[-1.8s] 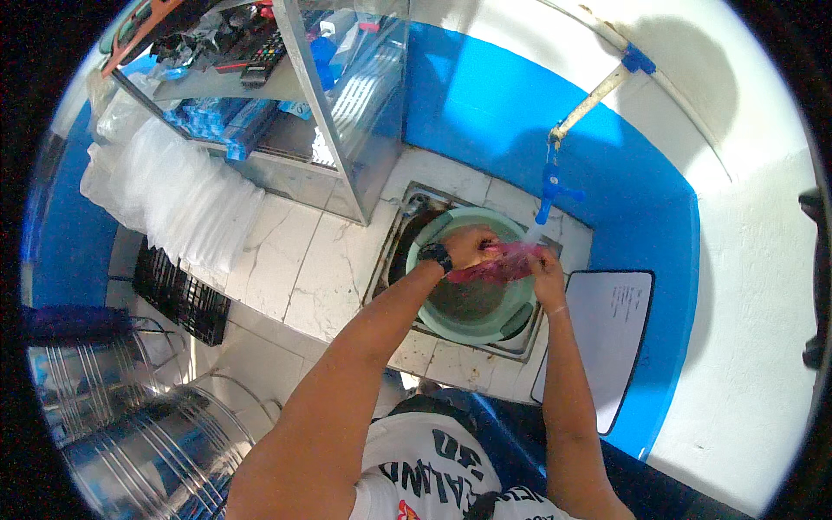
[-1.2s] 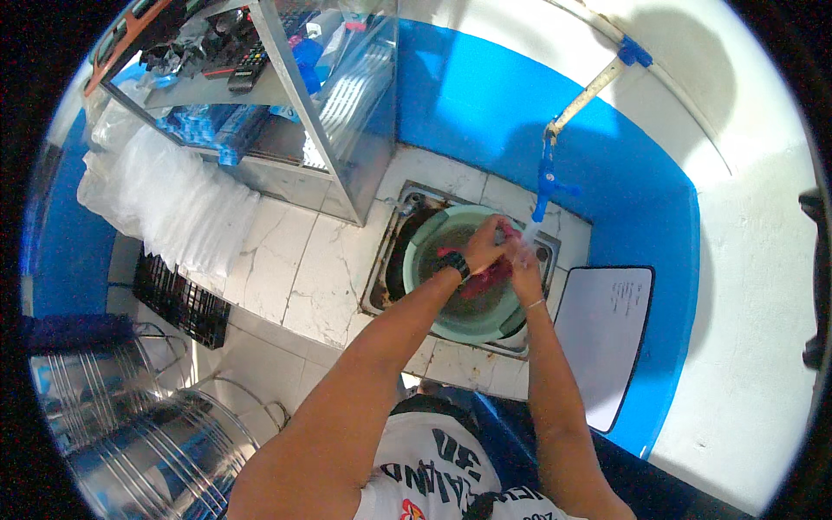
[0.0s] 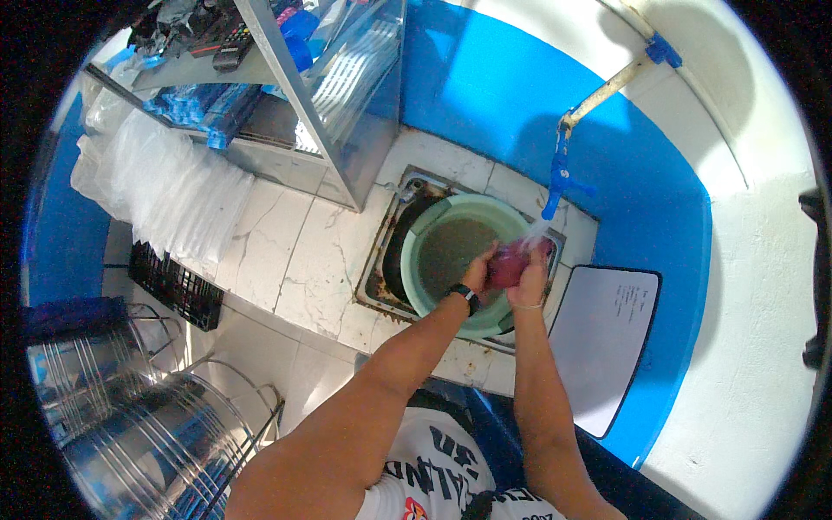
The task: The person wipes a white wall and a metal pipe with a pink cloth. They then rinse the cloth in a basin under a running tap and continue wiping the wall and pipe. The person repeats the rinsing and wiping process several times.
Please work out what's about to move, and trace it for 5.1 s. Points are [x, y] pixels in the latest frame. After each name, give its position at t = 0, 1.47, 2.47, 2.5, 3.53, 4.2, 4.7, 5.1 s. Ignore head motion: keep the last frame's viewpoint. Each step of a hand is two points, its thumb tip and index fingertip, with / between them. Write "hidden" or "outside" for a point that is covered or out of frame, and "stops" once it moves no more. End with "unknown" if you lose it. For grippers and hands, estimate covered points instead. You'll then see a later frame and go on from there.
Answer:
pink cloth: [510, 264] [508, 261] [502, 276] [502, 273] [508, 266] [488, 275] stops
left hand: [496, 244]/[511, 249] [492, 241]/[500, 242] [494, 255]/[486, 253] [493, 253]/[483, 253] [496, 250]/[508, 259] [488, 284]/[482, 279] [474, 289]/[470, 286] [492, 280]/[493, 273]
right hand: [534, 238]/[525, 236] [521, 247]/[521, 242] [516, 247]/[520, 245] [519, 246]/[523, 244] [525, 240]/[525, 233] [505, 275]/[507, 261] [496, 285]/[506, 261] [492, 283]/[495, 274]

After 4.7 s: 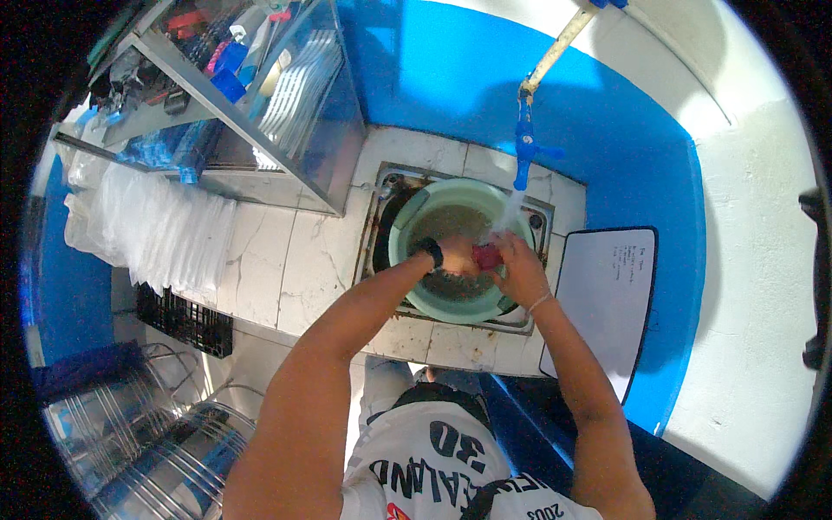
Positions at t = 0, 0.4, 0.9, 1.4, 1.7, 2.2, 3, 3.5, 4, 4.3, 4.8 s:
pink cloth: [486, 256] [484, 260] [498, 256] [497, 231] [476, 285] [463, 276] [392, 226] [397, 246] [412, 270] [419, 270] [424, 269]
light green plastic basin: [460, 251] [460, 251] [460, 251] [460, 251] [460, 251] [460, 251] [462, 250] [475, 254] [502, 266] [519, 265] [542, 254]
blue tap handle: [542, 152] [542, 152] [542, 152] [524, 158] stops
left hand: [469, 273]/[465, 271] [486, 261]/[486, 254] [489, 263]/[483, 253] [513, 248]/[496, 252] [500, 288]/[484, 285] [456, 284]/[454, 279] [405, 241]/[393, 228] [413, 263]/[409, 260] [433, 288]/[431, 284] [438, 283]/[434, 283] [444, 287]/[436, 290]
right hand: [488, 266]/[495, 240] [487, 264]/[489, 255] [502, 253]/[519, 218] [509, 167]/[519, 154] [493, 270]/[479, 253] [466, 279]/[467, 276] [503, 286]/[517, 283] [524, 280]/[533, 272] [549, 281]/[559, 271] [556, 292]/[569, 285] [557, 292]/[570, 295]

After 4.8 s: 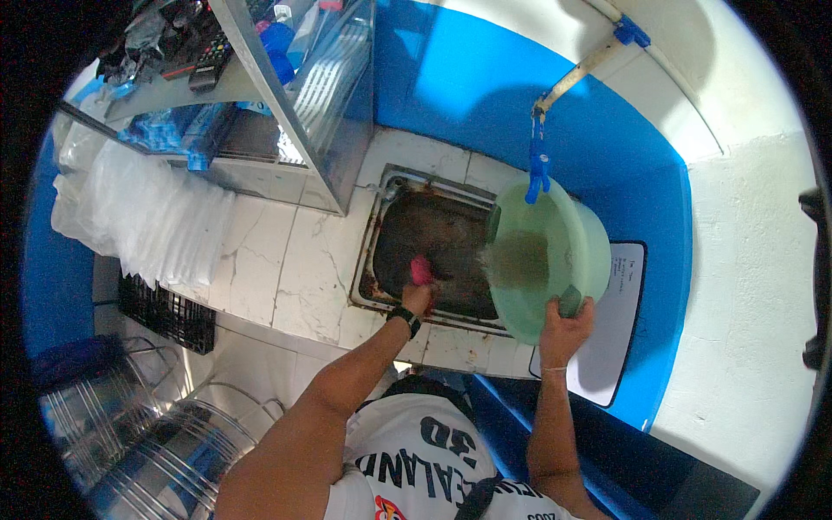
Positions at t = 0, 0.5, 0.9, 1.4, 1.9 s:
pink cloth: [420, 272] [413, 271] [408, 240] [538, 182] [560, 168]
light green plastic basin: [543, 263] [550, 253] [520, 259] [468, 260] [473, 261]
left hand: [439, 290]/[431, 293] [428, 285]/[425, 285] [432, 252]/[423, 245] [542, 200]/[561, 165] [546, 178]/[548, 155]
right hand: [555, 299]/[567, 302] [545, 299]/[556, 305] [546, 300]/[559, 300] [505, 298]/[509, 288] [500, 279]/[524, 268]

